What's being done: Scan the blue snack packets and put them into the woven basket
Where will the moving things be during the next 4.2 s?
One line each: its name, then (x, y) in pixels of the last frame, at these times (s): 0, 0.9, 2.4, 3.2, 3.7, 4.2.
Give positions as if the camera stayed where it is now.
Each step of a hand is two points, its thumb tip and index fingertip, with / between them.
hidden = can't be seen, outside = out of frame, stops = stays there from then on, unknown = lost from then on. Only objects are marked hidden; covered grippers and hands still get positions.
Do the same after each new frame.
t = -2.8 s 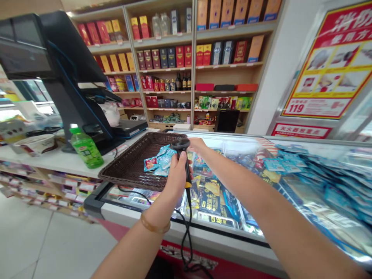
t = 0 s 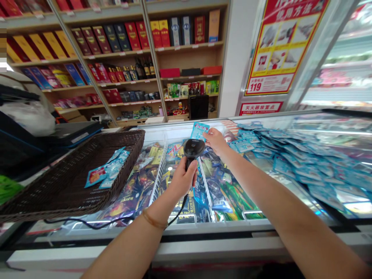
black barcode scanner: (193, 150) (134, 145) (191, 146) (196, 148) (207, 150) (207, 150)
blue snack packet: (200, 132) (94, 166) stops
blue snack packet: hidden hidden (225, 134) (210, 139) (211, 129) (210, 129)
left hand: (198, 160)/(195, 165) (138, 144)/(146, 153) (196, 151)/(193, 157) (200, 153)/(198, 160) (214, 159)/(207, 165) (214, 160)/(208, 166)
right hand: (201, 133)/(209, 134) (145, 137)/(148, 140) (222, 129)/(224, 127) (210, 139)/(211, 140) (211, 127)/(214, 131) (211, 126)/(212, 131)

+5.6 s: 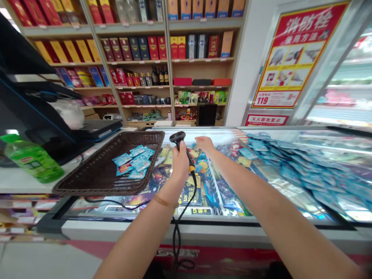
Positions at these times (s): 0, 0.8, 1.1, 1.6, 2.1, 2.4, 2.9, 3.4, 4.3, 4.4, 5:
black barcode scanner: (178, 139) (208, 147) (210, 148) (221, 149) (226, 150) (226, 151) (227, 152) (179, 136) (207, 145) (209, 145) (206, 151)
blue snack packet: (246, 153) (245, 147) (237, 151) (238, 138) (240, 134) (241, 134) (242, 135) (193, 138) hidden hidden hidden
left hand: (184, 139)/(185, 147) (214, 150)/(209, 156) (215, 151)/(210, 157) (231, 159)/(222, 160) (234, 160)/(226, 164) (234, 161)/(226, 165) (234, 161)/(226, 166) (189, 139)/(185, 146) (214, 146)/(211, 153) (216, 148)/(212, 155) (214, 152)/(209, 159)
right hand: (196, 141)/(194, 140) (233, 152)/(238, 150) (229, 148)/(232, 144) (228, 135)/(228, 135) (226, 132)/(226, 133) (227, 131)/(227, 133) (228, 132)/(227, 134) (186, 136)/(190, 138) (218, 142)/(214, 140) (225, 141)/(221, 139) (251, 151)/(249, 150)

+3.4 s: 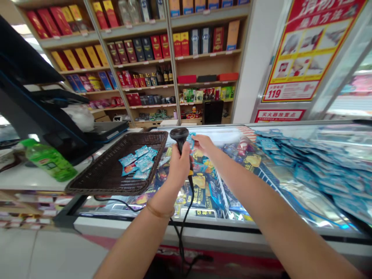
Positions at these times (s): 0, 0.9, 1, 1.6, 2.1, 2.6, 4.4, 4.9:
black barcode scanner: (180, 137) (209, 145) (211, 145) (209, 151) (211, 151) (213, 152) (227, 153) (170, 138)
blue snack packet: hidden hidden hidden (266, 143) (235, 149) (235, 153) (230, 138) (166, 141)
left hand: (189, 140)/(186, 147) (217, 147)/(214, 154) (219, 148)/(216, 156) (217, 153)/(213, 160) (219, 154)/(214, 161) (221, 155)/(216, 162) (236, 165)/(228, 168) (179, 139)/(178, 146)
right hand: (189, 136)/(192, 138) (223, 141)/(219, 139) (230, 141)/(227, 139) (260, 150)/(258, 149) (230, 149)/(234, 153) (233, 154)/(241, 151) (232, 136)/(231, 139) (174, 135)/(178, 137)

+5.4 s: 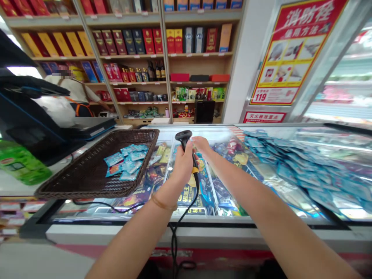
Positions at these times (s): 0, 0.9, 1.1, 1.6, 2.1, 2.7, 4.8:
black barcode scanner: (184, 139) (207, 149) (206, 150) (206, 150) (214, 152) (226, 154) (201, 151)
blue snack packet: hidden hidden (237, 150) (225, 158) (227, 143) (227, 137) hidden
left hand: (192, 139)/(190, 148) (215, 153)/(209, 159) (216, 153)/(209, 159) (215, 153)/(209, 159) (222, 156)/(215, 163) (231, 165)/(225, 170) (209, 152)/(205, 160)
right hand: (193, 141)/(189, 139) (258, 150)/(254, 149) (243, 154)/(238, 150) (227, 165)/(233, 157) (225, 143)/(227, 144) (229, 135)/(228, 138) unknown

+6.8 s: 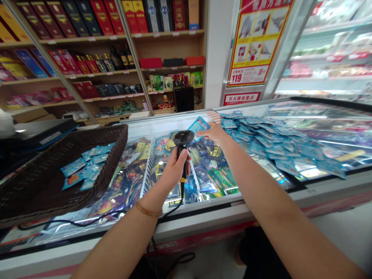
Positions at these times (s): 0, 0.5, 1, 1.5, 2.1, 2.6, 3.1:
black barcode scanner: (184, 140) (186, 141) (190, 142) (190, 142) (115, 130) (85, 138) (164, 129)
blue snack packet: (199, 127) (195, 126) (195, 123) (196, 123) (145, 131) hidden hidden
left hand: (189, 148)/(187, 155) (190, 149)/(188, 155) (194, 152)/(191, 157) (194, 152)/(192, 157) (123, 131)/(128, 140) (89, 133)/(100, 144) (169, 127)/(172, 137)
right hand: (195, 132)/(200, 129) (196, 125)/(199, 125) (197, 122)/(201, 124) (196, 122)/(200, 124) (141, 127)/(148, 130) (131, 134)/(132, 131) (208, 134)/(209, 130)

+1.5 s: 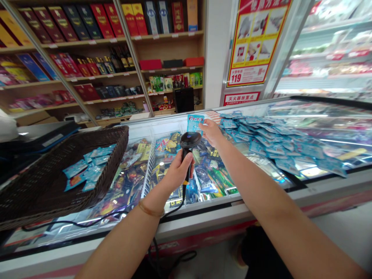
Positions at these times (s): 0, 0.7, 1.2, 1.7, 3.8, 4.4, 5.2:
black barcode scanner: (190, 143) (116, 132) (87, 140) (164, 130) (191, 139) (196, 139) (195, 140)
blue snack packet: (195, 124) (145, 132) hidden hidden hidden hidden hidden
left hand: (194, 153)/(192, 157) (124, 133)/(129, 142) (90, 135)/(102, 146) (169, 128)/(172, 138) (194, 145)/(193, 153) (200, 149)/(196, 156) (201, 149)/(196, 156)
right hand: (196, 123)/(200, 125) (141, 128)/(148, 131) (132, 136)/(132, 132) (208, 134)/(209, 131) (203, 126)/(204, 125) (200, 122)/(200, 120) (200, 125)/(199, 124)

